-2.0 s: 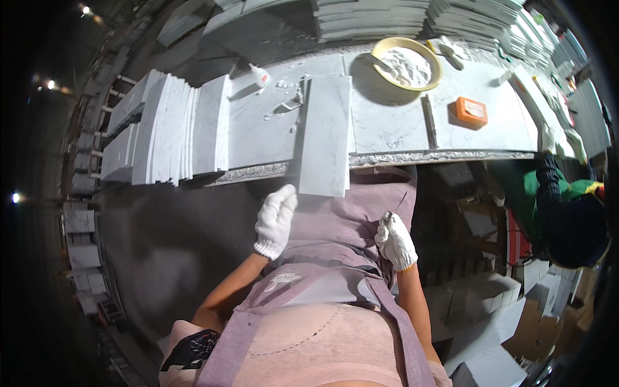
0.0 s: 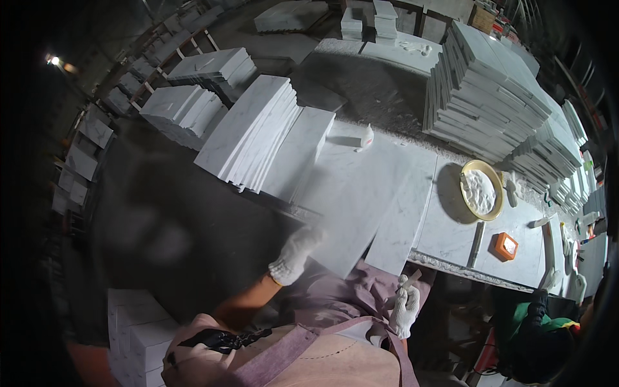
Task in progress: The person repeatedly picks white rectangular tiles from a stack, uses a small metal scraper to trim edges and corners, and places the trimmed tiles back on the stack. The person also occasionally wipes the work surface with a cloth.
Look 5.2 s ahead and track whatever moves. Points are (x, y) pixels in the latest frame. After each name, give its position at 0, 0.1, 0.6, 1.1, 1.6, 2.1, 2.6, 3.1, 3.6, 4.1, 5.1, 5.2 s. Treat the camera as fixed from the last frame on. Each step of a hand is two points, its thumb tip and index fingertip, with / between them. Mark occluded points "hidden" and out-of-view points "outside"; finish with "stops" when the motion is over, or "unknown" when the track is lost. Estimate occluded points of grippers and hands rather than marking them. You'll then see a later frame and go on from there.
white marble tile: (354, 203) (334, 183) (304, 161) (299, 159) (298, 150) stops
white marble tile: (402, 212) (402, 212) (402, 212) (402, 212) (402, 212) (402, 212) (402, 212) (402, 212) (400, 217) (413, 200) stops
small metal scraper blade: (414, 278) (406, 274) (402, 271) (399, 274) (395, 289) (427, 293) (425, 288) (422, 285) (414, 291) (471, 244) (470, 198) (472, 200)
left hand: (317, 245)/(325, 234) (295, 234)/(307, 219) (273, 193)/(284, 194) (272, 208)/(285, 214) (273, 183)/(287, 202) (370, 267)/(373, 249) (419, 224)/(426, 200) (372, 277)/(377, 271) (363, 262)/(362, 270) (379, 241)/(378, 251) stops
right hand: (401, 290)/(400, 284) (396, 288)/(395, 283) (394, 282)/(391, 279) (393, 283)/(389, 281) (395, 293)/(392, 292) (418, 300)/(417, 297) (414, 295)/(415, 294) (413, 294)/(414, 291) (412, 299)/(416, 294) (468, 260)/(472, 253) (476, 206)/(472, 207) (478, 209)/(474, 209)

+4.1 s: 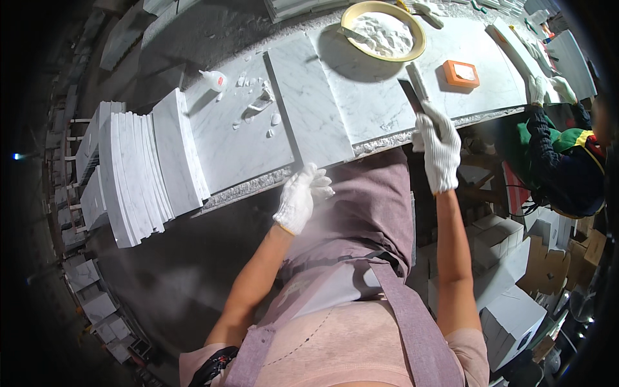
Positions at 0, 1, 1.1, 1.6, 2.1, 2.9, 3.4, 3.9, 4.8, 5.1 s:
small metal scraper blade: (412, 98) (377, 48) (379, 48) (380, 152) (367, 156) (389, 169) (403, 166) (388, 147) (358, 154) (356, 149)
small glue bottle with red label: (215, 81) (215, 81) (215, 81) (215, 81) (215, 81) (215, 81) (208, 81) (286, 132) stops
left hand: (307, 164)/(319, 171) (309, 165)/(318, 171) (309, 165)/(319, 170) (309, 160)/(320, 166) (312, 160)/(324, 165) (235, 108)/(221, 104) (223, 79)/(210, 84) (297, 138)/(286, 126) (298, 136)/(283, 121) (299, 136)/(284, 122)
right hand: (421, 119)/(422, 107) (390, 52)/(387, 55) (393, 53)/(389, 56) (397, 159)/(394, 150) (380, 170)/(380, 158) (372, 196)/(375, 184) (390, 185)/(385, 183) (381, 171)/(376, 162) (370, 179)/(361, 152) (366, 172)/(359, 148)

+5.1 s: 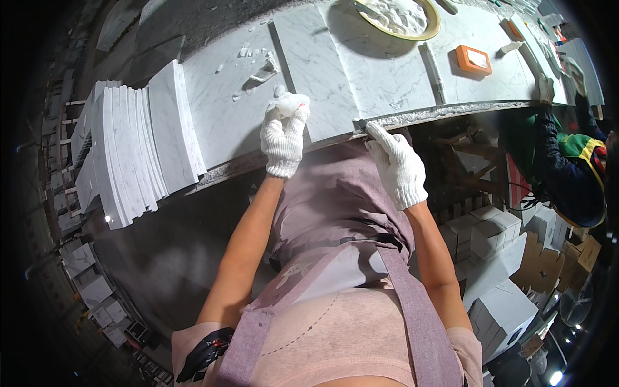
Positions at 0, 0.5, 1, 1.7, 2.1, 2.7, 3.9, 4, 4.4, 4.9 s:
small metal scraper blade: (364, 126) (365, 132) (369, 135) (391, 151) (390, 150) (390, 150) (389, 149) (390, 149) (390, 150) (402, 169)
small glue bottle with red label: (291, 104) (291, 103) (280, 116) (318, 129) (328, 129) (332, 128) (337, 127) (336, 127) (315, 126) (223, 74)
left hand: (302, 110)/(287, 94) (302, 109)/(290, 96) (290, 121)/(279, 111) (301, 144)/(309, 117) (311, 134)/(320, 120) (306, 135)/(323, 117) (314, 133)/(326, 118) (313, 133)/(325, 118) (303, 140)/(307, 115) (233, 75)/(219, 75)
right hand: (373, 151)/(367, 124) (376, 160)/(370, 133) (379, 157)/(373, 137) (388, 169)/(393, 151) (387, 168)/(393, 149) (388, 167)/(394, 147) (386, 164)/(394, 149) (387, 164)/(394, 148) (387, 167)/(393, 148) (402, 177)/(407, 160)

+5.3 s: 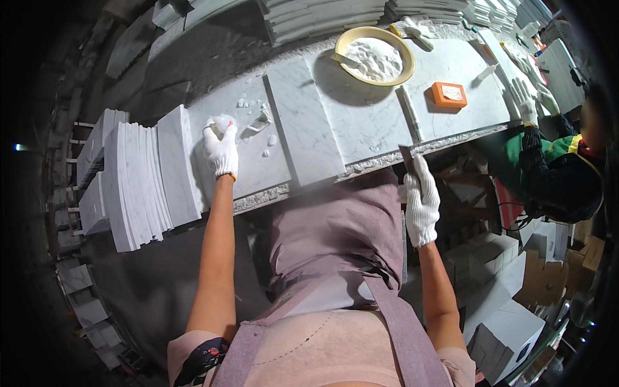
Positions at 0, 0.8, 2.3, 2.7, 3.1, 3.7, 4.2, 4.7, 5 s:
small metal scraper blade: (408, 161) (342, 201) (392, 172) (401, 103) (376, 74) (377, 86) (372, 157) stops
left hand: (231, 126)/(215, 122) (305, 192)/(295, 170) (319, 188)/(315, 164) (328, 177)/(323, 154) (327, 178)/(321, 155) (327, 177)/(322, 154) stops
right hand: (412, 177)/(419, 155) (348, 210)/(343, 208) (397, 186)/(392, 176) (415, 118)/(413, 108) (386, 75)/(385, 75) (393, 92)/(390, 88) (386, 165)/(386, 156) stops

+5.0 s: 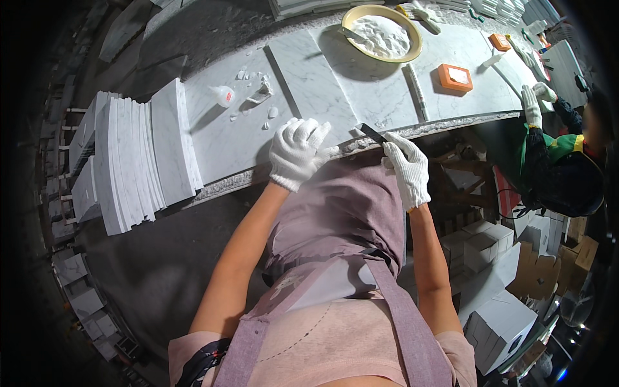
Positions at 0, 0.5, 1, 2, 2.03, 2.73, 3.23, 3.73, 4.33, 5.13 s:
small metal scraper blade: (373, 134) (376, 136) (407, 144) (413, 156) (413, 155) (381, 178) (351, 116) (342, 119) (341, 119) (342, 131)
left hand: (332, 152)/(327, 125) (331, 152)/(327, 125) (335, 149)/(331, 121) (347, 144)/(337, 110) (352, 155)/(346, 119) (355, 177)/(359, 157) (316, 109)/(318, 94) stops
right hand: (387, 144)/(387, 135) (390, 148)/(391, 138) (417, 160)/(415, 148) (418, 174)/(416, 164) (418, 174)/(415, 164) (404, 177)/(402, 166) (374, 124)/(365, 113) (373, 123)/(357, 116) (372, 124)/(352, 114) (374, 128)/(357, 120)

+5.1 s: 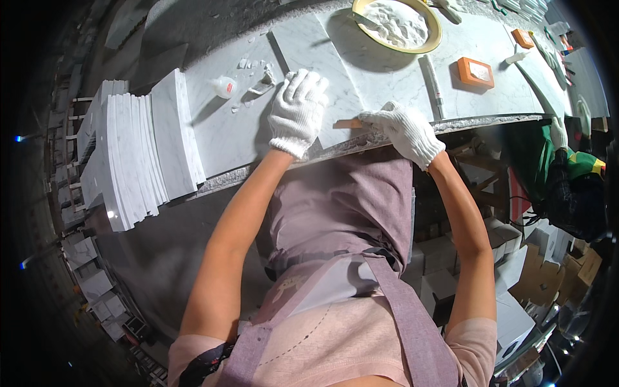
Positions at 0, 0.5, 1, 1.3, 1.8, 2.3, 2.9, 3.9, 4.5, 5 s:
small metal scraper blade: (351, 124) (348, 121) (348, 115) (350, 113) (360, 150) (392, 170) (362, 164) (412, 49) (392, 39) (401, 109)
left hand: (322, 98)/(325, 83) (322, 100)/(323, 83) (322, 98)/(322, 83) (321, 97)/(322, 82) (321, 97)/(323, 83) (322, 104)/(323, 89) (373, 177)/(365, 186) (321, 118)/(323, 103) stops
right hand: (385, 122)/(368, 112) (380, 120)/(365, 113) (385, 116)/(365, 109) (385, 118)/(365, 108) (395, 152)/(379, 135) (396, 182)/(391, 179) (374, 192)/(373, 181) (431, 60)/(428, 54) (406, 42)/(403, 40) (420, 119)/(417, 110)

